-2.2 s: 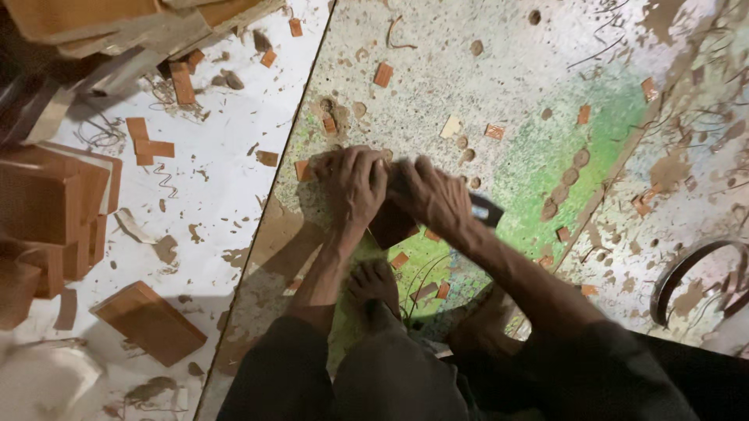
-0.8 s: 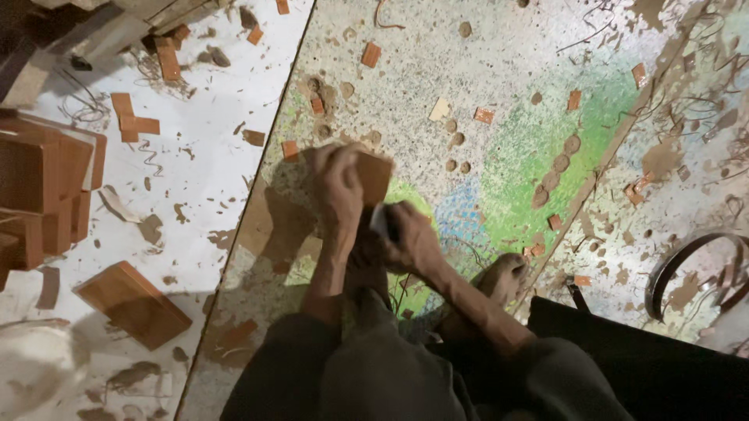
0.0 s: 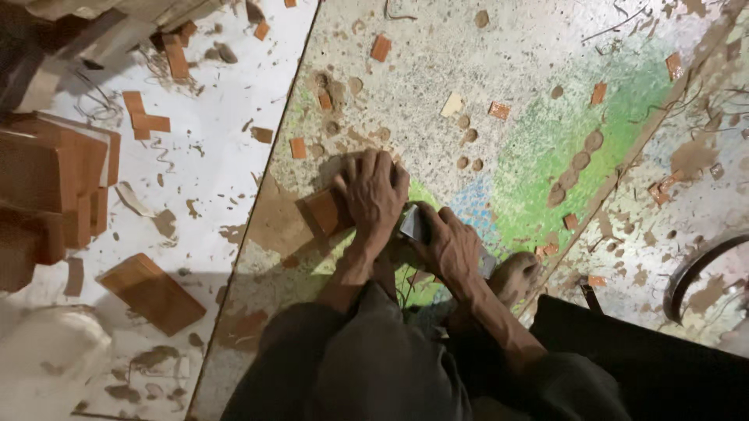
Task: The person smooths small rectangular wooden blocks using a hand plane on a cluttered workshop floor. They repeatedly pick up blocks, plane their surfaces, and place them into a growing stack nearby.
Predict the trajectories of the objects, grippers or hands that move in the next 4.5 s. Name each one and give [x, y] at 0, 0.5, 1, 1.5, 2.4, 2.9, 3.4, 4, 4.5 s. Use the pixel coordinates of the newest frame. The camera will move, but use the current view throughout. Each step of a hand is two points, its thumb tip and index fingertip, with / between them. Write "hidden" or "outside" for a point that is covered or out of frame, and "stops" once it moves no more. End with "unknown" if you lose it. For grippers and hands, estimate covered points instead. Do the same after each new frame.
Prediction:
black slotted plane blade: [417, 228] [455, 240] [462, 195] [423, 108] [465, 196] [457, 78] [500, 195] [467, 58] [444, 148]
reddish-brown wooden block: [342, 206] [353, 200] [350, 196] [362, 199] [382, 143] [388, 154] [400, 153] [391, 128] [391, 125]
left hand: [400, 165]/[388, 168] [386, 163]/[389, 155] [382, 180]/[387, 158] [370, 180]/[364, 182] [377, 105]/[372, 84] [368, 108]/[367, 87] [408, 150]/[394, 124] [402, 190]/[390, 147] [395, 181]/[387, 133]
right hand: [406, 237]/[421, 203] [395, 214]/[416, 190] [387, 194]/[397, 158] [373, 158]/[368, 153] [410, 172]/[431, 154] [371, 110]/[370, 82] [496, 151]/[500, 145] [430, 93]/[435, 83] [406, 161]/[412, 147]

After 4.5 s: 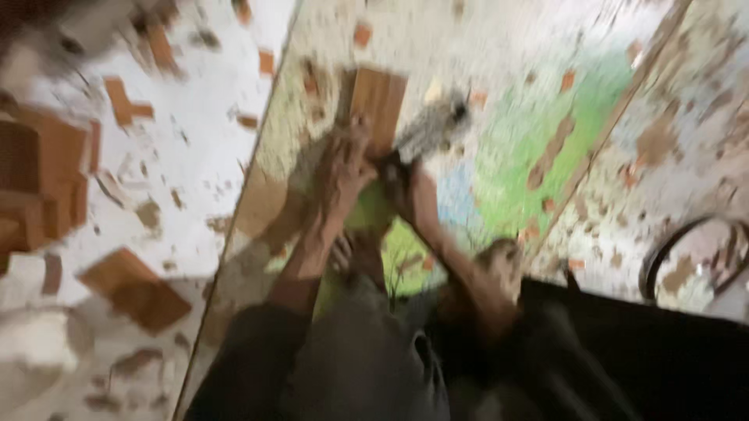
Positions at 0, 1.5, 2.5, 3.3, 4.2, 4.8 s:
black slotted plane blade: [426, 134] [415, 261] [439, 247] [431, 232] [445, 199] [435, 165]
reddish-brown wooden block: [374, 115] [375, 102] [409, 216] [340, 146] [371, 146] [373, 147]
left hand: [380, 170]/[371, 121] [348, 140]/[405, 125] [435, 269]/[433, 187] [343, 155]/[354, 159] [370, 102]/[374, 89] [364, 114]/[373, 100]
right hand: [390, 148]/[395, 135] [416, 225]/[405, 215] [425, 249]/[443, 210] [414, 250]/[441, 199] [385, 167]/[405, 150] [377, 139]/[393, 116]

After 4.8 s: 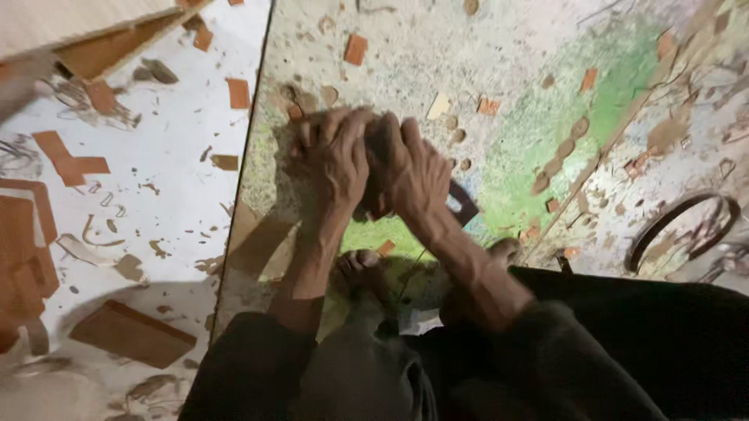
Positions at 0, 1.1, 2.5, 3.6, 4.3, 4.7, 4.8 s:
black slotted plane blade: [442, 189] [464, 185] [460, 177] [450, 234] [446, 139] [459, 219] [441, 212]
reddish-brown wooden block: [372, 170] [367, 191] [340, 174] [374, 182] [377, 188] [369, 179] [371, 180]
left hand: [359, 132]/[368, 113] [384, 155]/[376, 133] [385, 156]/[388, 135] [366, 127]/[358, 115] [350, 145]/[348, 117] [335, 132]/[331, 109] [361, 133]/[345, 113]
right hand: [376, 161]/[393, 134] [393, 160]/[406, 140] [384, 166]/[397, 143] [398, 215]/[411, 190] [357, 146]/[357, 120] [445, 177]/[484, 151] [424, 195]/[432, 171]

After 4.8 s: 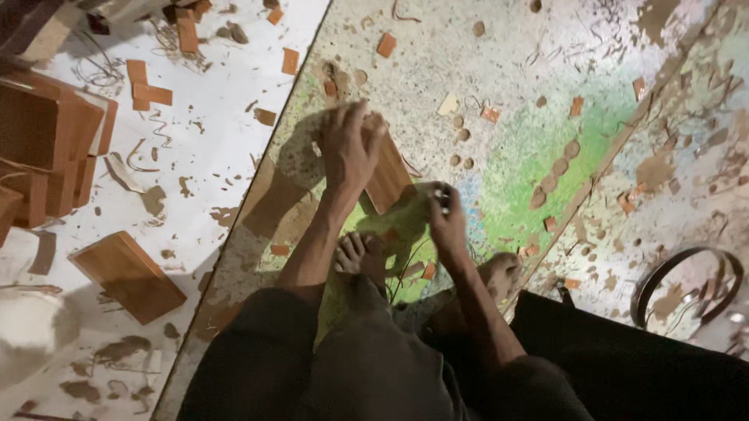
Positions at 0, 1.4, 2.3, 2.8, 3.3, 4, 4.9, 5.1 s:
black slotted plane blade: [442, 210] [435, 238] [433, 229] [437, 211] [432, 213] [429, 226] [474, 166] [484, 163]
reddish-brown wooden block: [382, 166] [385, 163] [415, 160] [388, 153] [391, 149] [390, 150] [129, 272] [132, 266]
left hand: [379, 118]/[368, 100] [409, 218]/[400, 195] [413, 235]/[408, 198] [372, 165]/[363, 161] [385, 110]/[394, 101] [394, 178]/[373, 148] [89, 272]/[77, 265] [96, 263]/[92, 258]
right hand: [428, 189]/[437, 174] [455, 180]/[430, 177] [430, 186]/[416, 184] [414, 214]/[450, 173] [405, 182]/[406, 172] [426, 174]/[429, 185] [464, 166]/[467, 167] [484, 166]/[490, 153]

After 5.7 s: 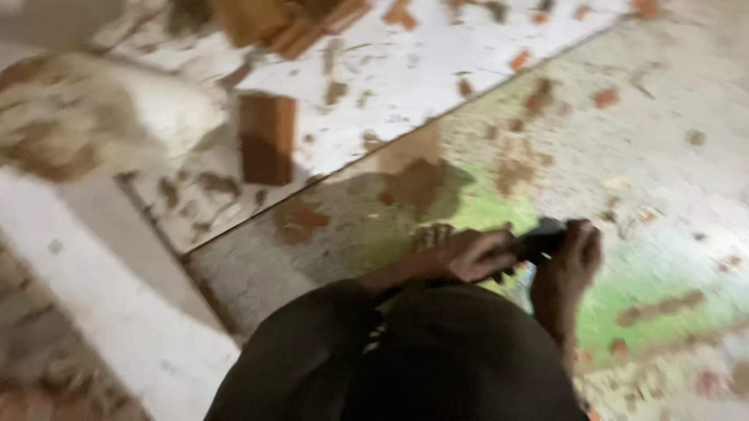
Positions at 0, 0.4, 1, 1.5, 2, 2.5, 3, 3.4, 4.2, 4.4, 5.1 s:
black slotted plane blade: [536, 243] [509, 245] [520, 244] [561, 263] [605, 320] [625, 313] [530, 293] [592, 247] [550, 239] [534, 269] [601, 266]
orange-brown wooden block: [246, 19] [246, 19] [246, 19] outside [392, 96] [550, 217] [533, 203] [532, 200] [539, 187] [543, 208] [519, 183]
left hand: [508, 265]/[507, 246] [501, 216]/[511, 193] [461, 178]/[455, 176] outside [385, 135]/[364, 124] [565, 196]/[569, 184] [549, 172]/[563, 170] [543, 184]/[555, 174] [521, 159]/[512, 131] [556, 197]/[573, 186] [550, 205]/[563, 197]
right hand: [586, 227]/[565, 225] [512, 229]/[512, 218] [538, 243]/[534, 231] [579, 247]/[578, 233] [650, 298]/[672, 294] [623, 286]/[677, 285] [501, 236]/[525, 237] [538, 191]/[565, 178] [526, 225]/[571, 212] [511, 264]/[555, 243] [543, 221]/[578, 205]

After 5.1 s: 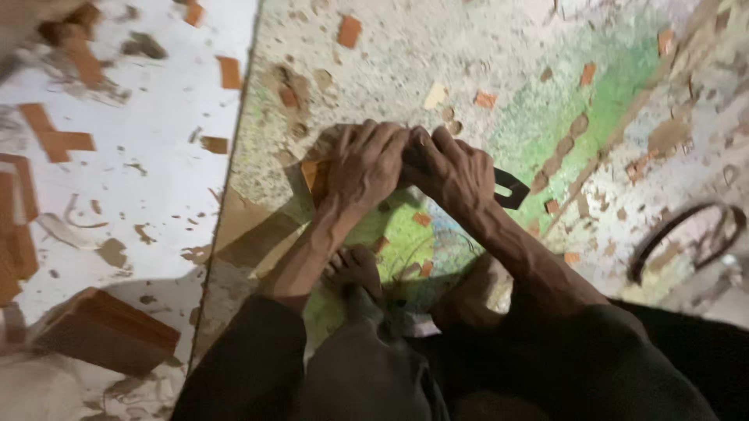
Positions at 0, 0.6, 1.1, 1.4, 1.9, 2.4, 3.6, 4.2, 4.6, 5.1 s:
black slotted plane blade: [477, 175] [469, 134] [452, 229] [446, 161] [412, 229] [455, 154] [446, 195] [445, 172] [440, 190] [394, 102]
orange-brown wooden block: [345, 175] [356, 160] [369, 159] [371, 168] [349, 190] [351, 207] [329, 175] [325, 165] [327, 179] [340, 188]
left hand: [398, 149]/[402, 131] [280, 104]/[268, 89] [361, 116]/[368, 98] [356, 124]/[369, 100] [375, 138]/[361, 140] [374, 160]/[363, 155] [361, 147]/[359, 125] [355, 146]/[363, 121] [356, 161]/[366, 145] [355, 173]/[352, 154]
right hand: [403, 171]/[417, 135] [393, 163]/[392, 129] [390, 200]/[411, 180] [367, 134]/[385, 114] [357, 215]/[374, 180] [376, 179]/[367, 139] [378, 172]/[393, 139] [368, 166]/[375, 131] [367, 174]/[386, 146] [344, 173]/[328, 139]

